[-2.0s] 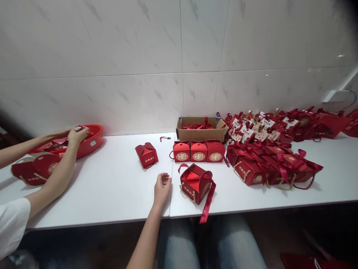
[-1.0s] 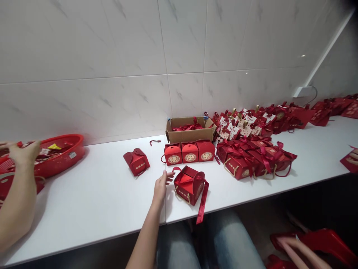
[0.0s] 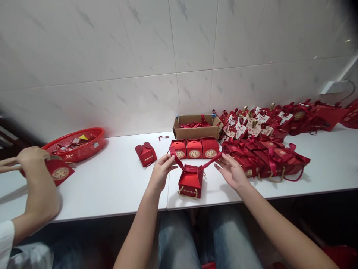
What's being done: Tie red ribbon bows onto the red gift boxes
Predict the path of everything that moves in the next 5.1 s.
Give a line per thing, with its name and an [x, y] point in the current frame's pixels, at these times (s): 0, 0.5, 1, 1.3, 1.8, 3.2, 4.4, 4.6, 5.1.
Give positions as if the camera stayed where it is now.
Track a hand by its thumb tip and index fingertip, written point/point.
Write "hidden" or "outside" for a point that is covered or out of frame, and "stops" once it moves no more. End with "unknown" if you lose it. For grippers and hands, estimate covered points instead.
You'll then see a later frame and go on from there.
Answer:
red gift box with gold cord handles: [191, 182] [191, 183] [192, 187] [192, 189] [190, 190] [204, 187] [204, 182] stops
red satin ribbon: [193, 169] [198, 167] [201, 165] [201, 161] [200, 159] [204, 131] [200, 148] [199, 146] [200, 144]
left hand: [175, 157]/[176, 158] [181, 150]/[178, 153] [180, 145]/[179, 144] [178, 141]/[177, 141] [177, 133]/[176, 133] [205, 134]/[198, 132] [199, 143]/[201, 145] [199, 148]/[200, 143] [186, 142]/[187, 139]
right hand: [222, 155]/[223, 155] [217, 138]/[217, 135] [213, 133]/[212, 131] [208, 135]/[208, 133] [204, 138]/[202, 136] [205, 129]/[204, 128] unknown

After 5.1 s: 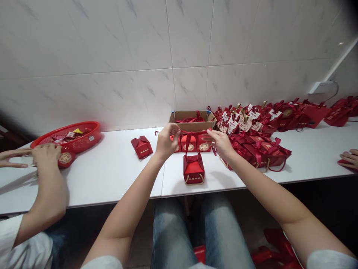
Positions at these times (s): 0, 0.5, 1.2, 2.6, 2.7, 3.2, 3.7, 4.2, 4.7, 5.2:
red satin ribbon: [192, 135] [194, 163] [195, 161] [194, 162] [194, 162] [196, 162] [197, 158] [195, 159] [193, 162] [192, 159]
left hand: [178, 133]/[179, 130] [149, 163]/[147, 160] [169, 162]/[169, 156] [189, 160]/[182, 167] [188, 160]/[182, 166] [189, 160]/[183, 166] [197, 154]/[197, 154] [192, 153]/[191, 153] [188, 159]/[184, 166] [189, 156]/[191, 155]
right hand: [206, 131]/[204, 134] [238, 163]/[240, 168] [232, 158]/[230, 153] [200, 160]/[208, 168] [200, 160]/[209, 167] [208, 162]/[210, 166] [204, 159]/[199, 154] [198, 159]/[197, 161] [198, 160]/[197, 162] [196, 161]/[193, 160]

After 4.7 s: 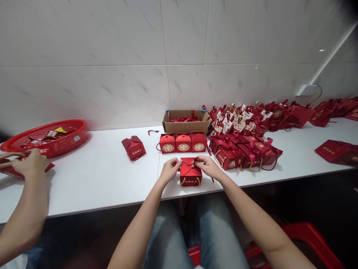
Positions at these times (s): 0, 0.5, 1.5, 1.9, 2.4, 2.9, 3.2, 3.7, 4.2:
red gift box with gold cord handles: [190, 173] [191, 175] [191, 175] [192, 175] [190, 175] [190, 173] [192, 176] [190, 179] [191, 180]
left hand: [184, 161]/[179, 168] [185, 159]/[186, 157] [191, 163]/[188, 163] [189, 164]/[188, 166] [187, 163]/[187, 164] [188, 161]/[188, 160] [188, 160]/[187, 155] [188, 167]/[190, 167] [186, 168]/[189, 168]

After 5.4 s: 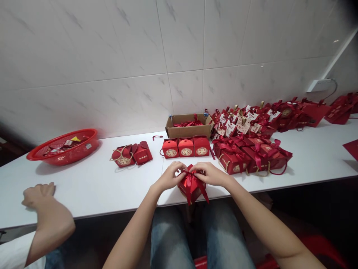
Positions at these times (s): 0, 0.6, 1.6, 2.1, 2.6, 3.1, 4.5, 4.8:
left hand: [185, 173]/[187, 173] [191, 176]/[190, 178] [192, 172]/[188, 177] [186, 178]/[186, 177] [189, 178]/[187, 176] [189, 173]/[189, 175] stops
right hand: [198, 174]/[189, 175] [197, 174]/[194, 173] [197, 178]/[194, 174] [198, 179]/[198, 175] [196, 180]/[202, 178] [194, 174]/[199, 176] [192, 173]/[195, 171] [192, 172]/[194, 171]

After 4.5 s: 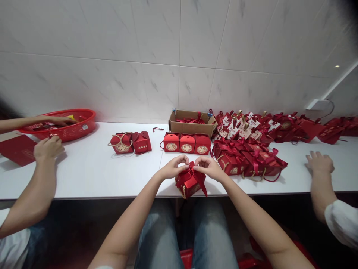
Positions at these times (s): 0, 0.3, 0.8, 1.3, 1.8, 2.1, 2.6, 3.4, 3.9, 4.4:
red satin ribbon: [191, 169] [192, 169] [190, 170] [186, 173] [185, 175] [188, 173] [194, 171] [196, 173] [195, 172] [191, 172]
left hand: [191, 166]/[189, 165] [191, 167]/[191, 164] [191, 165]/[190, 163] [191, 165]/[185, 162] [189, 165]/[183, 161] [190, 164]/[187, 165] [196, 171]/[194, 171] [195, 174]/[192, 175] [190, 170]/[190, 170] [165, 179]/[165, 172]
right hand: [194, 168]/[196, 167] [194, 167]/[195, 166] [191, 169]/[191, 171] [192, 174]/[188, 173] [193, 177]/[188, 177] [195, 176]/[189, 174] [198, 163]/[199, 164] [200, 163]/[203, 163] [201, 165]/[201, 165] [198, 187]/[192, 167]

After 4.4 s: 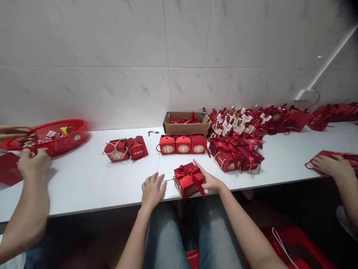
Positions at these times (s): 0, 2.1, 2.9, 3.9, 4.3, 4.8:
red gift box with gold cord handles: [189, 181] [272, 152] [267, 157] stops
red satin ribbon: [189, 173] [289, 156] [269, 149] stops
red gift box with red cord handles: [137, 148] [137, 148] [137, 148] [152, 146] [163, 163] [176, 163]
left hand: [165, 182]/[164, 175] [164, 181]/[163, 175] [162, 180]/[160, 174] [154, 157]/[140, 146] [161, 178]/[154, 167] [166, 183]/[159, 169]
right hand: [198, 187]/[190, 167] [267, 156]/[283, 154] [228, 171]/[244, 162] [229, 171]/[244, 162] stops

